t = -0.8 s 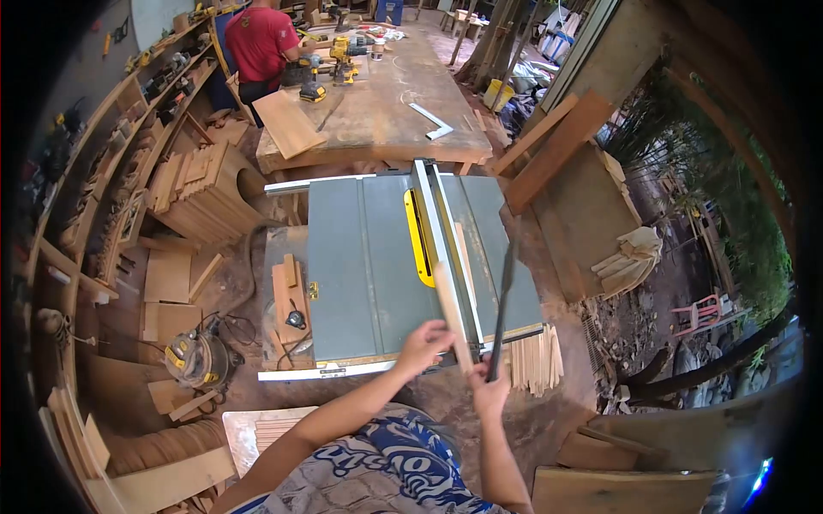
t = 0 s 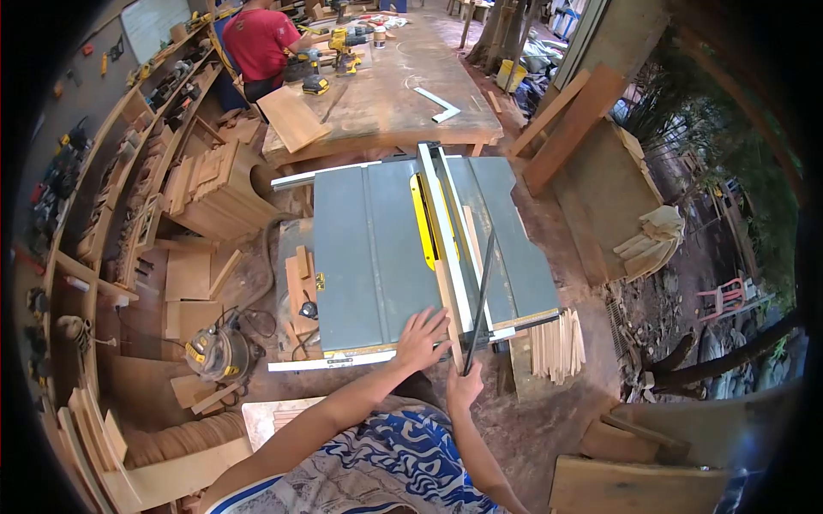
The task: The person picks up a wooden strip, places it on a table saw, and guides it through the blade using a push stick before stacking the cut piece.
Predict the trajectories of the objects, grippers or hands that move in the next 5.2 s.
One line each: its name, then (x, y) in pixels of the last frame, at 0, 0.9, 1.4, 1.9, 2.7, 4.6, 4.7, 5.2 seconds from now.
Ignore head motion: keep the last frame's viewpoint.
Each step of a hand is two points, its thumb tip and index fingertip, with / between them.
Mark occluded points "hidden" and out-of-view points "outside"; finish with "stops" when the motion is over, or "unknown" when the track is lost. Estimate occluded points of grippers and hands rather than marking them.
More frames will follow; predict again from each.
black push stick: (481, 302) (462, 359) (449, 307) (441, 226) (490, 208) hidden hidden (455, 257)
light wooden strip: (449, 315) (436, 258) (431, 223) (423, 160) (412, 151) (296, 448) hidden hidden
light wooden strip: (473, 251) (473, 251) (473, 251) (473, 251) (473, 251) hidden (500, 226) (436, 314)
left hand: (450, 341)/(447, 316) (433, 279)/(439, 259) (427, 244)/(433, 226) (423, 191)/(423, 176) (413, 157)/(410, 145) (295, 430)/(293, 431) (284, 429)/(280, 428) (389, 336)/(395, 313)
right hand: (452, 361)/(471, 354) (471, 438)/(475, 402) (459, 376)/(462, 336) (449, 294)/(451, 255) (485, 250)/(492, 244) (490, 261)/(502, 247) (496, 257)/(508, 249) (431, 348)/(449, 326)

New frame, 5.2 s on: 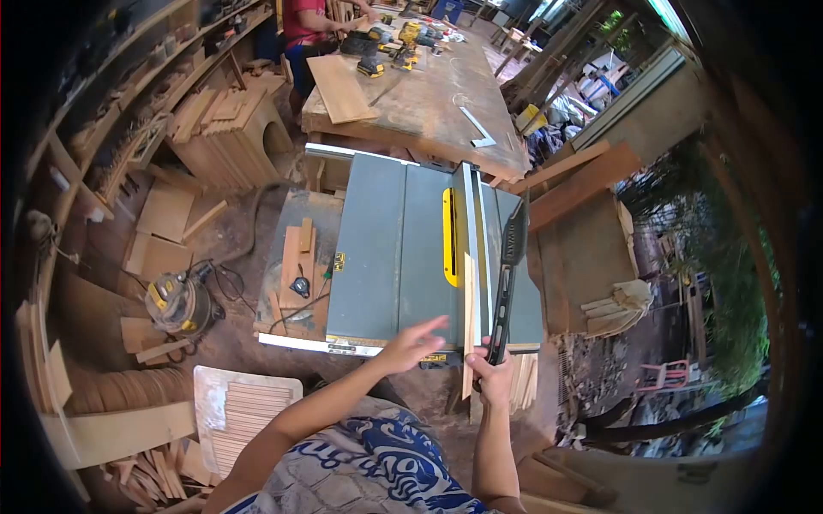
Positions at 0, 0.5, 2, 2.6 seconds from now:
black push stick: (507, 279) (510, 351) (475, 350) (481, 276)
light wooden strip: (468, 324) (444, 329) (460, 270) (463, 210)
left hand: (433, 335)/(439, 314) (455, 331)/(450, 325) (460, 282)/(468, 265) (459, 225)/(465, 212)
right hand: (467, 353)/(483, 337) (471, 404)/(481, 399) (469, 420)/(483, 384) (474, 345)/(486, 308)

